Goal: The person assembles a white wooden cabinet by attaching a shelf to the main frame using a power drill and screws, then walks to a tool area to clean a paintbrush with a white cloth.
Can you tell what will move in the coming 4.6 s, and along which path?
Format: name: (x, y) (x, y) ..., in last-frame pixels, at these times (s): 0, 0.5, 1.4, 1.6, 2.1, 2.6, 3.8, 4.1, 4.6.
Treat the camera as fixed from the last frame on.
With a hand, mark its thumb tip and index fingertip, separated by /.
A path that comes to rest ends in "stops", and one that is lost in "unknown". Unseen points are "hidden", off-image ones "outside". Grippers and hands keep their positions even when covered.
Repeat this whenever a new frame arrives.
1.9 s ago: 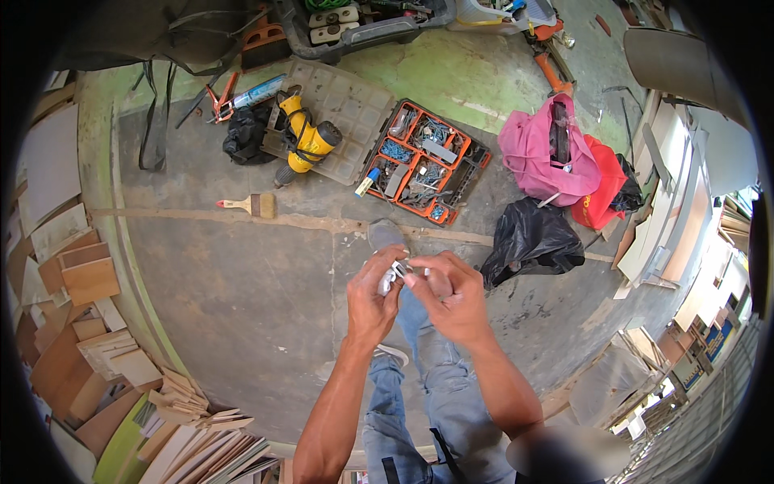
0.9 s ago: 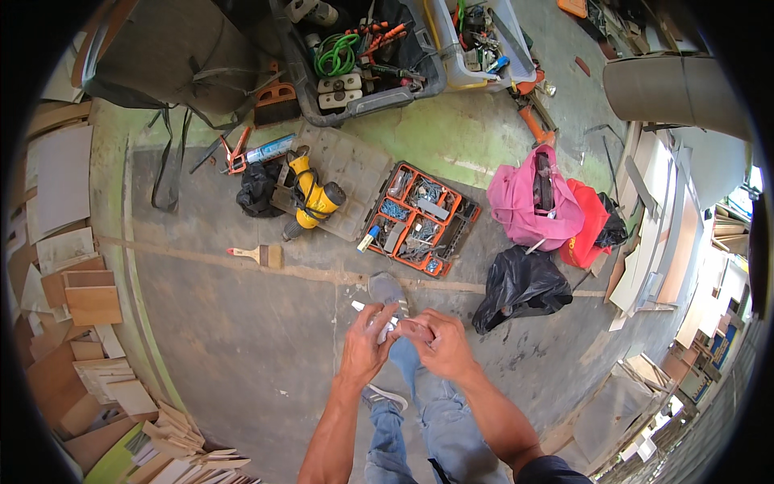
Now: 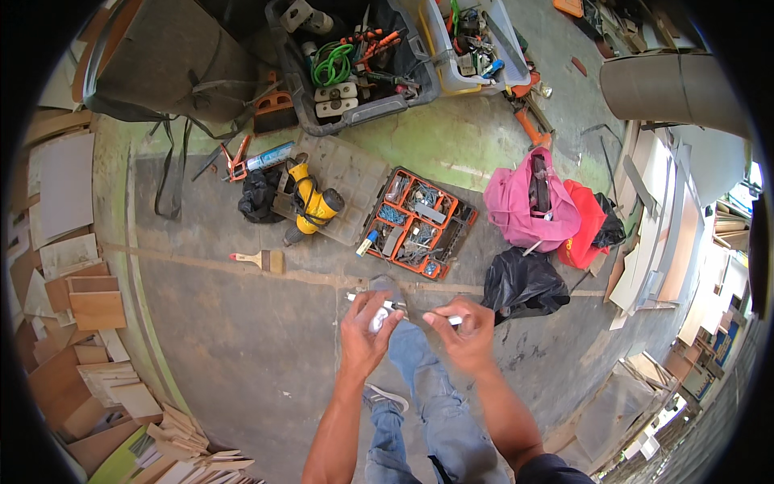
paintbrush with orange handle: (455, 318) (478, 307) (468, 299) (466, 300) (464, 294) (461, 297) (486, 315) (502, 352) (504, 438)
flat metal blade: hidden (445, 255) (411, 267) (407, 270) (402, 272) (400, 275) (466, 287) (481, 331) (489, 415)
slim white blade case: (392, 306) (402, 299) (436, 301) (437, 302) (433, 302) (435, 307) (422, 305) (394, 217) (398, 220)
small white cloth: (379, 319) (386, 312) (417, 322) (418, 323) (416, 324) (427, 328) (411, 317) (378, 291) (344, 464)
left hand: (399, 312)/(387, 293) (408, 305)/(396, 294) (431, 312)/(425, 299) (430, 314)/(426, 301) (427, 314)/(423, 301) (428, 322)/(431, 299) (417, 315)/(413, 306) (387, 288)/(378, 272) (353, 451)/(350, 452)
right hand: (430, 317)/(440, 316) (475, 276)/(469, 278) (445, 277)/(436, 277) (443, 277)/(432, 276) (441, 276)/(430, 276) (437, 280)/(428, 280) (479, 297)/(474, 303) (495, 339)/(492, 344) (499, 431)/(497, 430)

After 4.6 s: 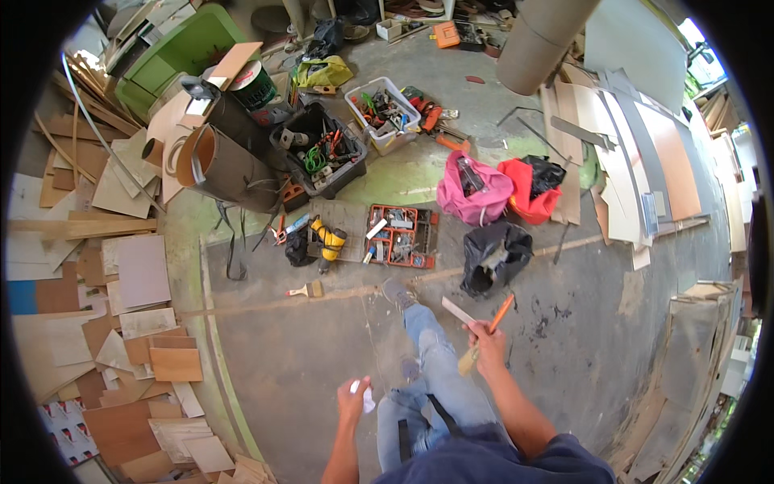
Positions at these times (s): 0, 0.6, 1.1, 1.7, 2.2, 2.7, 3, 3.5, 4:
paintbrush with orange handle: (486, 335) (614, 417) (657, 405) (722, 309) (728, 270) (731, 226) (744, 230) (749, 251) (747, 248)
flat metal blade: (458, 312) (616, 384) (701, 392) (686, 367) (678, 355) (737, 273) (741, 273) (746, 262) (745, 256)
small white cloth: (366, 398) (580, 428) (646, 404) hidden hidden hidden (742, 237) hidden hidden
left hand: (370, 380)/(371, 386) (584, 441)/(594, 411) (644, 413)/(654, 397) (716, 328)/(719, 321) (725, 282)/(725, 278) (730, 236)/(728, 232) (743, 238)/(742, 236) (749, 257)/(748, 256) (747, 254)/(746, 254)
right hand: (475, 326)/(476, 328) (614, 405)/(614, 404) (694, 405)/(694, 404) (614, 417)/(614, 417) (681, 356)/(681, 356) (736, 280)/(735, 281) (741, 277)/(740, 277) (746, 265)/(745, 266) (745, 259)/(745, 259)

